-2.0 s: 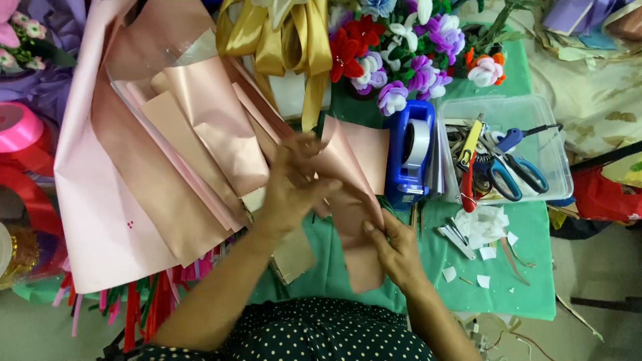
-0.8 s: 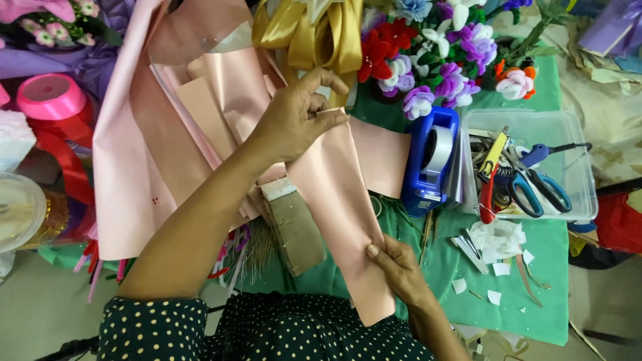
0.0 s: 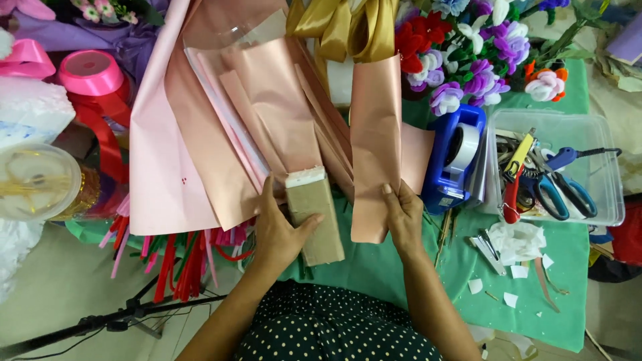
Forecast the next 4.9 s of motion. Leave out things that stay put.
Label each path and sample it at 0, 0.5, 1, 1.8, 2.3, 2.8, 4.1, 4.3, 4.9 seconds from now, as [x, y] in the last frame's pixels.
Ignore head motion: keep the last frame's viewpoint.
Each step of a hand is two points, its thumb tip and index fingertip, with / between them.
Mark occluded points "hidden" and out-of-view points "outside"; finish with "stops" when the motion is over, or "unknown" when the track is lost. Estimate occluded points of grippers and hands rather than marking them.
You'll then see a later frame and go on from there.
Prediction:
rose-gold wrapping paper sheet: [375, 148] [393, 140] [398, 125] [411, 129] [413, 147] [420, 162] [383, 161] [363, 162] [354, 165]
cardboard-wrapped foam block with rose-gold paper: [312, 206] [318, 217] [339, 220] [341, 230] [338, 238] [343, 246] [339, 242] [330, 244] [323, 241]
left hand: [322, 219]/[269, 176] [328, 243]/[259, 182] [344, 253]/[306, 187] [346, 262]/[318, 190] [340, 266]/[321, 199] [345, 268]/[327, 202] [344, 258]/[322, 206] [335, 259]/[302, 208] [327, 252]/[301, 209]
right hand: [387, 185]/[377, 196] [396, 185]/[385, 178] [369, 197]/[358, 184] [380, 206]/[377, 178] [376, 208]/[371, 208] [402, 153]/[403, 147] [371, 141]/[373, 135] [350, 139]/[354, 130] [342, 139]/[360, 134]

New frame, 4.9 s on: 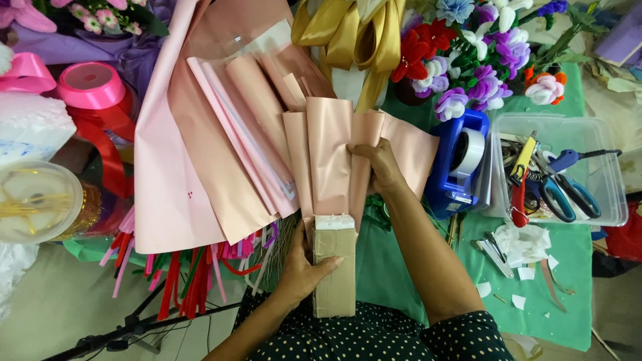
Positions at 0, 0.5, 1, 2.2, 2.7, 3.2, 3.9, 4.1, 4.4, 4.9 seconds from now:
rose-gold wrapping paper sheet: [362, 170] [363, 172] [365, 169] [365, 165] [367, 164] [367, 163] [371, 167] [371, 165] [373, 157] [401, 163]
cardboard-wrapped foam block with rose-gold paper: [334, 249] [334, 249] [336, 250] [336, 248] [338, 249] [337, 250] [337, 249] [337, 248] [338, 248] [349, 255]
left hand: [339, 259]/[310, 216] [339, 260]/[311, 217] [342, 262]/[314, 215] [342, 261]/[315, 216] [343, 265]/[317, 216] [342, 264]/[318, 217] [342, 263]/[318, 217] [343, 263]/[318, 216] [343, 265]/[318, 212] [355, 280]/[327, 218]
right hand: [350, 145]/[366, 139] [355, 139]/[356, 139] [358, 138]/[360, 133] [349, 110]/[351, 117] [356, 111]/[371, 115] [358, 112]/[368, 113] [392, 113]/[392, 110] [385, 133]/[380, 119] [377, 190]/[379, 165] [382, 229]/[373, 214]

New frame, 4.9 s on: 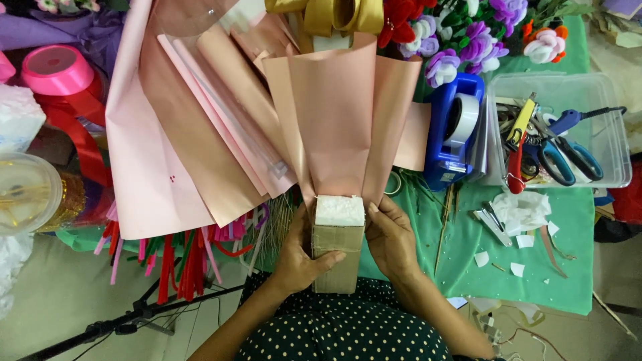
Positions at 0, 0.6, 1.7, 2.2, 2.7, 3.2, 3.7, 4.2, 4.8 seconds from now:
rose-gold wrapping paper sheet: [388, 135] [393, 137] [382, 137] [388, 135] [394, 136] [395, 135] [399, 138] [404, 140] [398, 143]
left hand: [345, 257]/[315, 197] [345, 264]/[317, 203] [334, 265]/[315, 204] [337, 260]/[317, 199] [343, 262]/[320, 199] [343, 260]/[318, 196] [341, 261]/[318, 199] [339, 256]/[320, 200] [334, 246]/[314, 191]
right hand: [371, 205]/[361, 189] [377, 208]/[368, 192] [374, 208]/[368, 198] [368, 208]/[361, 190] [370, 214]/[363, 195] [371, 213]/[365, 192] [370, 220]/[363, 195] [375, 180]/[383, 147] [394, 117]/[414, 62]

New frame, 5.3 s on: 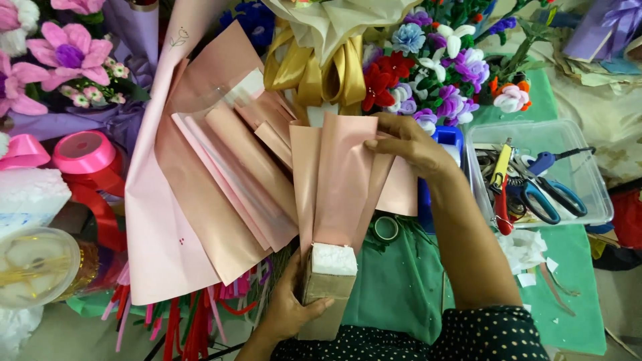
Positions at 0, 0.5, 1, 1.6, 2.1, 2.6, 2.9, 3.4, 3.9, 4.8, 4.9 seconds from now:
rose-gold wrapping paper sheet: [375, 186] [371, 187] [376, 186] [372, 180] [355, 175] [375, 177] [387, 185] [390, 188] [386, 186] [395, 192] [394, 191]
cardboard-wrapped foam block with rose-gold paper: [331, 278] [327, 284] [327, 284] [325, 282] [321, 270] [328, 281] [331, 284] [333, 282] stops
right hand: [368, 142]/[354, 130] [357, 135]/[382, 136] [358, 124]/[386, 126] [361, 115]/[350, 116] [364, 207]/[348, 193] [344, 219]/[350, 236] [369, 189]/[366, 191] [391, 149]/[392, 154] [388, 146]/[391, 150] [410, 139]/[400, 137] [418, 145]/[400, 136]

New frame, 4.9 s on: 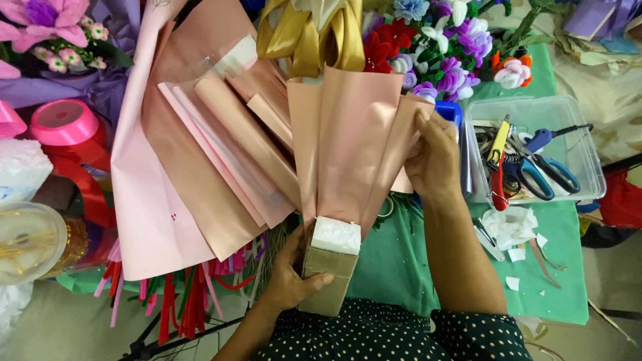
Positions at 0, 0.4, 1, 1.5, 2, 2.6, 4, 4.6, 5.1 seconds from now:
rose-gold wrapping paper sheet: [392, 162] [382, 151] [383, 155] [398, 171] [396, 169] [387, 155] [275, 210] [287, 206] [294, 237]
cardboard-wrapped foam block with rose-gold paper: [332, 256] [329, 246] [328, 247] [329, 253] [326, 252] [332, 246] [373, 225] [373, 211] [383, 242]
left hand: [331, 276]/[313, 219] [330, 264]/[310, 211] [330, 267]/[313, 213] [332, 272]/[314, 218] [327, 271]/[311, 216] [333, 268]/[319, 213] [346, 257]/[329, 211] [248, 227]/[206, 197] [234, 244]/[236, 252]
right hand: [418, 114]/[399, 106] [361, 206]/[356, 228] [359, 219]/[346, 210] [395, 165]/[384, 155] [413, 136]/[398, 135] [371, 225]/[369, 190] [362, 243]/[352, 210] [363, 226]/[344, 200] [365, 258]/[346, 229]

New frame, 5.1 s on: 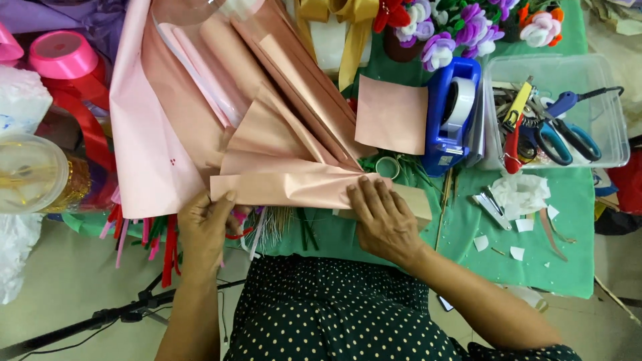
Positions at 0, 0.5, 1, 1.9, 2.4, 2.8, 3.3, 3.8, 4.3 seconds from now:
rose-gold wrapping paper sheet: [296, 190] [294, 200] stops
left hand: [234, 191]/[236, 200] [221, 209]/[203, 206] [350, 207]/[353, 198] [363, 221]/[354, 200] stops
right hand: [367, 216]/[349, 184] [365, 221]/[343, 195] [349, 232]/[354, 201] [458, 146]/[461, 138] [457, 128]/[466, 138] [463, 127]/[463, 140] [447, 170]/[440, 189] [441, 170]/[436, 184] [443, 167]/[439, 183]

